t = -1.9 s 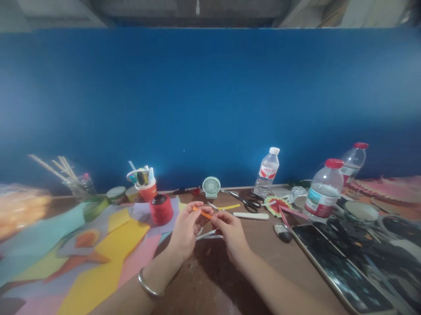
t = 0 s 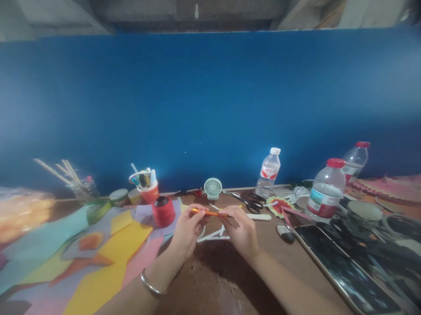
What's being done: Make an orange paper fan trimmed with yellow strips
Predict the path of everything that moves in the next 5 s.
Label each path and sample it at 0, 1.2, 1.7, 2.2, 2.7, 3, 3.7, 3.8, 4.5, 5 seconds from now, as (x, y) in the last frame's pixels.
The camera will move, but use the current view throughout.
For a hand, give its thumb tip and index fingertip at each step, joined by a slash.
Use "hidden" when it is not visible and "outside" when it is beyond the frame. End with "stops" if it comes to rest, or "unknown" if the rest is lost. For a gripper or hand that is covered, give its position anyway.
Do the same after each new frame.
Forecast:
orange pleated paper fan with yellow trim: (210, 213) (211, 212) (212, 214) (216, 219) (217, 227) (218, 229) (214, 212) (214, 207) (211, 212) (214, 218)
left hand: (205, 210)/(202, 210) (206, 212)/(200, 205) (210, 216)/(207, 213) (214, 222)/(211, 221) (214, 221)/(213, 218) (216, 223)/(214, 219) (205, 212)/(202, 208) (205, 212)/(202, 208) (211, 214)/(208, 212) (215, 223)/(213, 220)
right hand: (223, 218)/(220, 214) (218, 217)/(219, 217) (219, 218)/(218, 218) (221, 218)/(221, 219) (221, 217)/(220, 219) (219, 220)/(223, 219) (221, 222)/(225, 204) (216, 219)/(219, 210) (214, 225)/(215, 211) (219, 220)/(220, 217)

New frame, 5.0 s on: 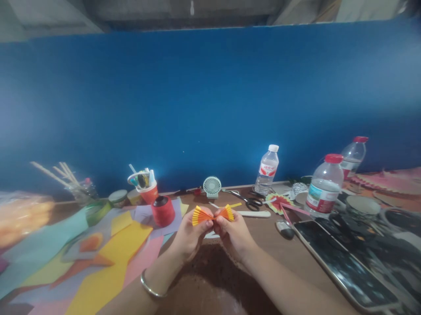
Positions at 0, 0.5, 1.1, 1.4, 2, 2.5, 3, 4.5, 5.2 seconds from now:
left hand: (213, 221)/(212, 218) (214, 220)/(213, 220) (212, 214)/(212, 208) (210, 213)/(209, 208) (212, 214)/(213, 210) (214, 216)/(214, 212) (212, 215)/(213, 212) stops
right hand: (217, 219)/(218, 215) (215, 218)/(217, 212) (215, 216)/(215, 210) (212, 217)/(213, 212) (211, 220)/(213, 220) (210, 220)/(213, 223) (208, 222)/(211, 218) (217, 215)/(216, 215) (216, 219)/(211, 206)

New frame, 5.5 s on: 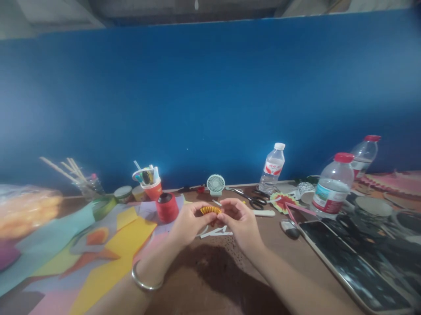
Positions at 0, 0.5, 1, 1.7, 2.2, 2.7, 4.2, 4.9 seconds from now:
orange pleated paper fan with yellow trim: (210, 212) (212, 223) (211, 226) (216, 214) (218, 213) (216, 213) (218, 213) (216, 215)
left hand: (217, 214)/(218, 214) (223, 229)/(218, 229) (220, 236)/(219, 232) (217, 211)/(216, 211) (219, 215)/(219, 217) (218, 215)/(216, 210) (219, 216)/(219, 219) (216, 218)/(214, 215)
right hand: (218, 215)/(222, 205) (217, 229)/(220, 220) (218, 231)/(220, 222) (222, 215)/(224, 209) (220, 215)/(221, 208) (219, 216)/(224, 209) (219, 213)/(223, 209) (218, 213)/(216, 211)

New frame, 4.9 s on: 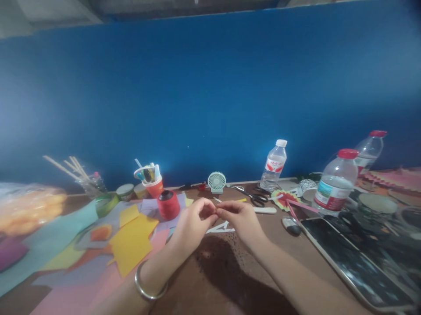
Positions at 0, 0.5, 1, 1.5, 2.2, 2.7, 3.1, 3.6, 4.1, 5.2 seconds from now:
orange pleated paper fan with yellow trim: (216, 213) (218, 210) (219, 210) (220, 208) (218, 210) (216, 207) (214, 208) (220, 209) (218, 209) (211, 232)
left hand: (217, 215)/(215, 213) (221, 218)/(221, 208) (215, 215)/(219, 210) (211, 211)/(215, 210) (219, 214)/(218, 210) (216, 210)/(217, 208) (214, 210)/(217, 208) (213, 211)/(218, 212) (212, 212)/(212, 208) (204, 235)/(207, 235)
right hand: (218, 210)/(216, 208) (224, 203)/(224, 201) (223, 207)/(225, 204) (220, 222)/(217, 198) (228, 209)/(226, 212) (222, 214)/(221, 207) (218, 208)/(220, 208) (220, 211)/(218, 208) (226, 211)/(222, 212) (218, 232)/(216, 234)

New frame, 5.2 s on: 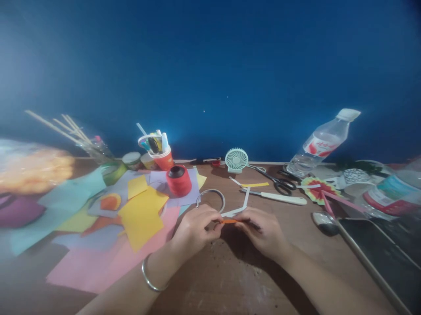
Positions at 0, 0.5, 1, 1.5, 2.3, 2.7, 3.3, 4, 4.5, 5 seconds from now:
orange pleated paper fan with yellow trim: (228, 221) (226, 219) (227, 226) (226, 228) (225, 228) (227, 224) (228, 222) (226, 216) (222, 216) (214, 216)
left hand: (219, 223)/(223, 223) (220, 222)/(222, 216) (225, 232)/(226, 232) (222, 231)/(223, 232) (222, 231)/(212, 237) (220, 233)/(212, 240) (220, 230)/(210, 238) (222, 224)/(218, 223) (217, 207)/(215, 209) (218, 210)/(210, 201)
right hand: (237, 223)/(234, 224) (235, 222)/(231, 225) (233, 227)/(229, 229) (233, 230)/(230, 231) (234, 227)/(230, 230) (231, 247)/(225, 205) (231, 245)/(224, 224) (226, 226)/(227, 220) (229, 229)/(230, 228) (224, 252)/(223, 232)

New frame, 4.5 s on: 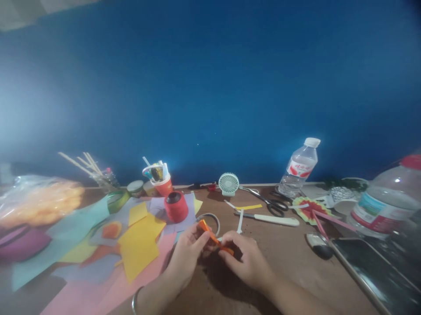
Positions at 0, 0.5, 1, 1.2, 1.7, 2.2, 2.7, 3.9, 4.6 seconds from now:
orange pleated paper fan with yellow trim: (216, 240) (208, 240) (211, 241) (212, 241) (212, 246) (216, 261) (219, 267) (220, 258) (221, 243)
left hand: (211, 231)/(210, 232) (212, 233)/(205, 225) (211, 234)/(207, 226) (214, 239)/(209, 231) (212, 241)/(211, 239) (217, 246)/(213, 234) (216, 248)/(215, 238) (222, 265)/(220, 245) (215, 245)/(218, 245)
right hand: (223, 253)/(223, 253) (217, 277)/(215, 256) (225, 236)/(223, 239) (217, 248)/(218, 249) (223, 246)/(223, 251) (224, 249)/(223, 253) (227, 250)/(225, 257) (227, 247)/(224, 252) (227, 235)/(228, 223)

